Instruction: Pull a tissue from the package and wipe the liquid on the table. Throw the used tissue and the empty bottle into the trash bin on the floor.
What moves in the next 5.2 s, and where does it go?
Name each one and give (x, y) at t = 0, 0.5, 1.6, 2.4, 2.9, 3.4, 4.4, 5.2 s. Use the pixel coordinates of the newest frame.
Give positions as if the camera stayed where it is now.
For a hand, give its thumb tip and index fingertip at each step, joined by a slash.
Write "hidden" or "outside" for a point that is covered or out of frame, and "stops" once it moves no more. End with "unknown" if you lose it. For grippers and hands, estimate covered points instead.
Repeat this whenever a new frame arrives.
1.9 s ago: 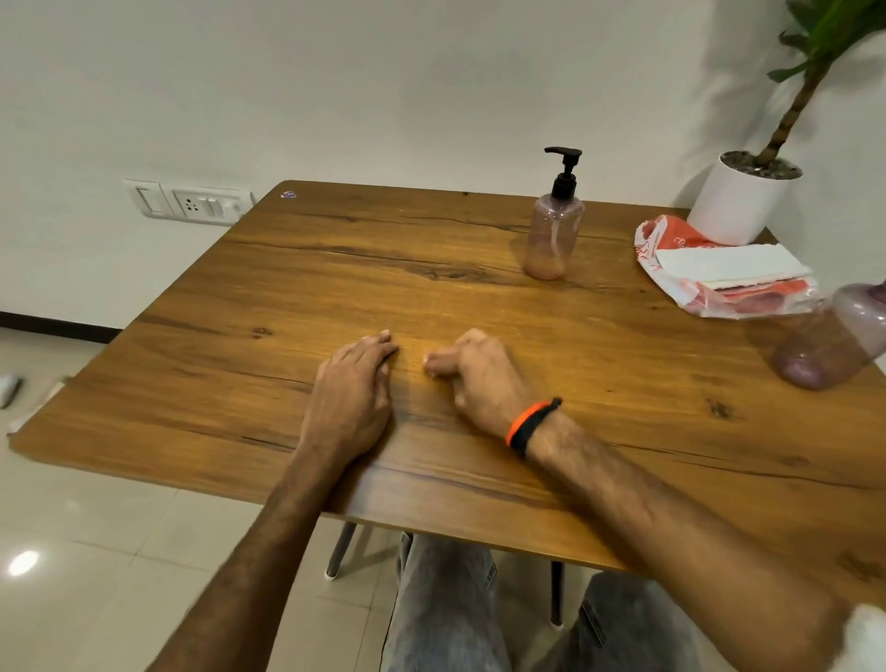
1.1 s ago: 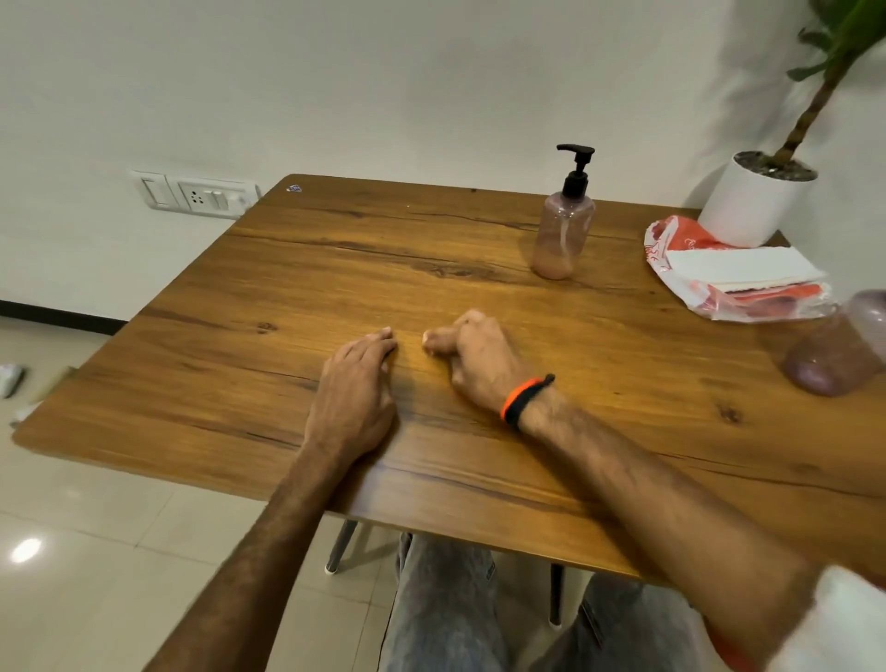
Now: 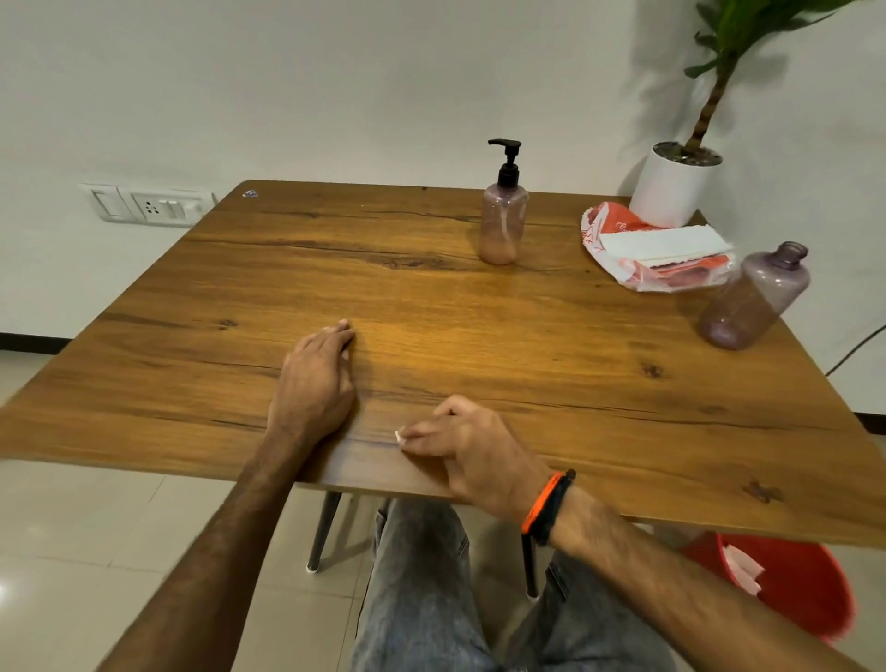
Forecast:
small crumpled white tissue: (400, 438) (541, 299) (457, 454) (437, 522) (398, 429) (499, 438) (827, 375) (879, 534)
left hand: (348, 355)/(350, 334) (349, 362)/(352, 340) (355, 373)/(357, 348) (355, 375)/(359, 351) (355, 376)/(359, 353) (383, 380)/(384, 354) (812, 374)/(807, 359) (862, 490)/(848, 490)
right hand: (432, 462)/(407, 444) (565, 318)/(538, 303) (495, 475)/(456, 449) (473, 532)/(438, 520) (431, 441)/(393, 430) (514, 447)/(502, 432) (840, 376)/(835, 357) (876, 535)/(877, 527)

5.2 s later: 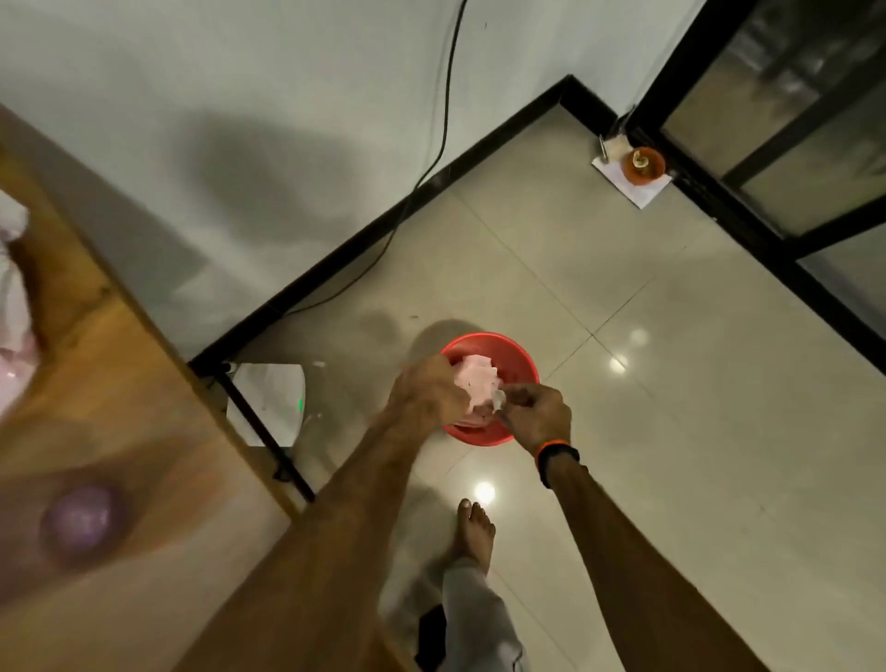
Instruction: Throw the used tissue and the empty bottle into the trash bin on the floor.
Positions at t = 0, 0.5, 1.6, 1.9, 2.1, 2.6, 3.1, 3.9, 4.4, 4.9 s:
empty purple bottle without cap: (80, 521) (80, 521) (80, 521) (42, 501) (155, 445) (516, 382) (503, 382) hidden hidden hidden
left hand: (460, 396)/(457, 387) (466, 395)/(454, 390) outside outside (9, 591)/(7, 476) (529, 404)/(506, 378) (498, 407)/(483, 394) (387, 455)/(359, 422) outside outside
right hand: (497, 405)/(496, 391) (508, 413)/(512, 397) outside outside (60, 572)/(97, 453) (532, 411)/(528, 374) (518, 418)/(529, 382) (462, 448)/(445, 403) outside outside

